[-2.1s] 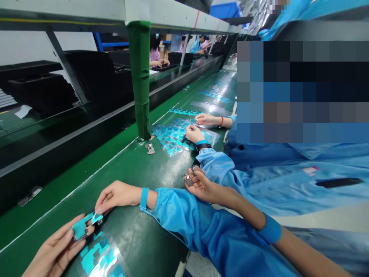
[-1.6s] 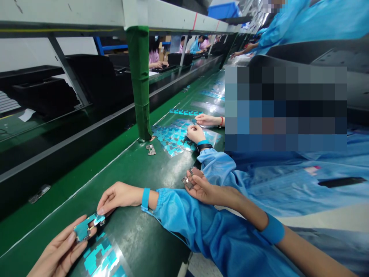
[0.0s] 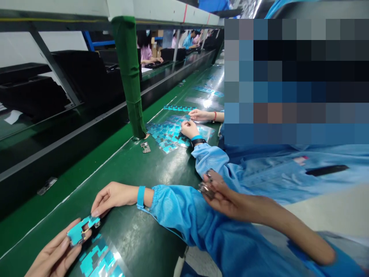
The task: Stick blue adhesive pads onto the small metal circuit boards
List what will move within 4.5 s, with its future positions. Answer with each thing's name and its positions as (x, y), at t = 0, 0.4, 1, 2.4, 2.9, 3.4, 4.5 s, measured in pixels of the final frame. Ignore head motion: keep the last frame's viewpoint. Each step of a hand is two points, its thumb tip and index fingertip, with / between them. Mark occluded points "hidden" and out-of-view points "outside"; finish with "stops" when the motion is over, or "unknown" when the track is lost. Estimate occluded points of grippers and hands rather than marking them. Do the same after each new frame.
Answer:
small metal circuit board: (84, 230) (85, 229) (67, 235) (68, 227) stops
blue adhesive pad: (81, 229) (81, 228) (63, 236) (68, 229) stops
right hand: (94, 219)/(92, 212) (93, 218)/(92, 212) (90, 222)/(95, 216) (99, 221)/(106, 222) (100, 220)/(107, 223) (98, 219)/(105, 221) (96, 222)/(100, 223)

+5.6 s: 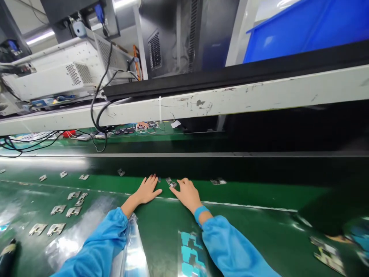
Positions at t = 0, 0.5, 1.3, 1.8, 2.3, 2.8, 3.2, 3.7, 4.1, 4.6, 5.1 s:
small metal circuit board: (157, 180) (167, 183) stops
small metal circuit board: (171, 182) (187, 191) (192, 207) (195, 221) (204, 228) (211, 227) (210, 226) (210, 225) (211, 225) (217, 223) (218, 225)
blue adhesive pad: (157, 180) (166, 182) stops
blue adhesive pad: hidden hidden (193, 237) (193, 237) (213, 223) (213, 228) (210, 231) (210, 230) (211, 230) (215, 229) (216, 231)
left hand: (161, 191)/(159, 178) (179, 191)/(177, 187) (193, 205)/(193, 196) (197, 223)/(200, 219) (206, 243)/(205, 222) (212, 255)/(208, 232) (213, 265)/(211, 235) (215, 267)/(211, 235) (213, 265)/(210, 234) (204, 235)/(213, 232) (205, 238)/(213, 235)
right hand: (173, 186)/(175, 184) (200, 194)/(201, 198) (204, 242)/(198, 232) (210, 245)/(200, 239) (226, 238)/(226, 238) (225, 239)/(225, 240) (223, 244)/(225, 246) (221, 243)/(224, 248) (222, 242)/(225, 249) (224, 242)/(226, 249) (225, 243)/(226, 250)

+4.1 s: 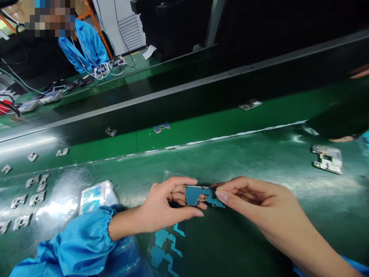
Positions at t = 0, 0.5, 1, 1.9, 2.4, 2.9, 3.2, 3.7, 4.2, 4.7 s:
small metal circuit board: (203, 196) (207, 197) (209, 200) (208, 202) (208, 201) (207, 201) (208, 200) stops
blue adhesive pad: (200, 195) (207, 196) (209, 199) (205, 201) (205, 200) (205, 200) (208, 199) (212, 199) stops
left hand: (203, 222)/(198, 184) (189, 193)/(202, 185) (191, 197)/(203, 188) (189, 199)/(203, 189) (187, 197)/(202, 189) stops
right hand: (214, 193)/(217, 196) (218, 192)/(218, 196) (219, 194)/(219, 197) (221, 200)/(222, 200) (222, 198)/(222, 201) (219, 196)/(220, 200) (218, 193)/(219, 199) stops

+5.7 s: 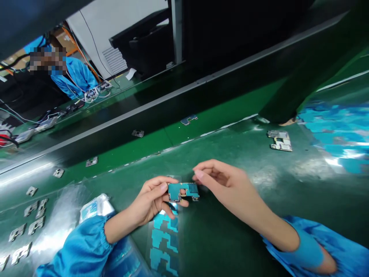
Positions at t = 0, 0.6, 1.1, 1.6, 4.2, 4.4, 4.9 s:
small metal circuit board: (183, 192) (169, 187) (116, 136) (145, 135) stops
small metal circuit board: (138, 133) (138, 133) (138, 133) (152, 122) hidden (159, 174) (159, 178)
blue adhesive pad: (180, 191) (171, 182) (156, 156) (145, 135) stops
blue adhesive pad: hidden hidden hidden hidden (163, 161) (169, 166) (170, 180)
left hand: (167, 184)/(175, 183) (165, 176)/(162, 173) (132, 134)/(127, 134) (157, 133)/(154, 117) unknown

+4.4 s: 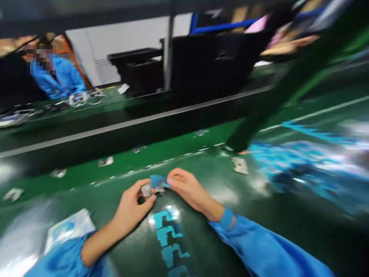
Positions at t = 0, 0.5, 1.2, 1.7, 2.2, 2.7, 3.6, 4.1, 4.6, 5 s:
small metal circuit board: (152, 189) (148, 192) (150, 191) (153, 190) (155, 189) (156, 187) (159, 185) (161, 185) (163, 185) (161, 207)
blue adhesive pad: (159, 182) (143, 191) (146, 188) (150, 186) (153, 185) (154, 183) (158, 183) (160, 184) (162, 184) (162, 205)
left hand: (155, 197)/(152, 184) (158, 207)/(153, 190) (160, 210)/(154, 192) (159, 211)/(153, 193) (159, 211)/(152, 192) (161, 210)/(153, 192) (162, 209)/(153, 192) (149, 195)/(152, 194) (150, 194)/(154, 191) (160, 196)/(153, 202)
right hand: (167, 182)/(168, 180) (166, 191)/(169, 190) (164, 192)/(170, 197) (164, 191)/(168, 198) (164, 191)/(167, 198) (163, 191)/(168, 197) (164, 190)/(167, 196) (164, 191)/(168, 196) (166, 183)/(172, 190) (163, 184)/(164, 186)

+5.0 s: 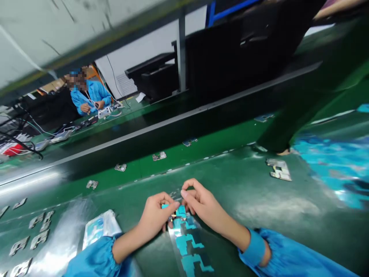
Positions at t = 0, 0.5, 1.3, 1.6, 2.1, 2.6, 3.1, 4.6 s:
small metal circuit board: (175, 212) (153, 168) stops
small metal circuit board: (159, 156) (159, 156) (166, 179) (172, 195) (176, 195) (179, 200) (185, 201) (190, 207)
blue adhesive pad: (176, 210) (152, 168) stops
blue adhesive pad: hidden hidden (179, 225) (179, 225) (205, 201) (188, 192) (188, 194) (188, 205)
clear backing sheet with blue pads: (188, 239) (188, 239) (188, 239) (188, 240) (172, 258) stops
left hand: (179, 201)/(173, 207) (150, 154)/(147, 151) (170, 181)/(169, 176) (176, 193)/(170, 189) (179, 196)/(173, 183) (187, 210)/(175, 193) (187, 210)/(177, 193) (187, 214)/(180, 195)
right hand: (181, 189)/(183, 191) (199, 175)/(200, 170) (188, 225)/(178, 213) (190, 220)/(183, 214) (209, 207)/(201, 199) (202, 196)/(202, 192) (201, 195)/(202, 191) (200, 205)/(202, 202)

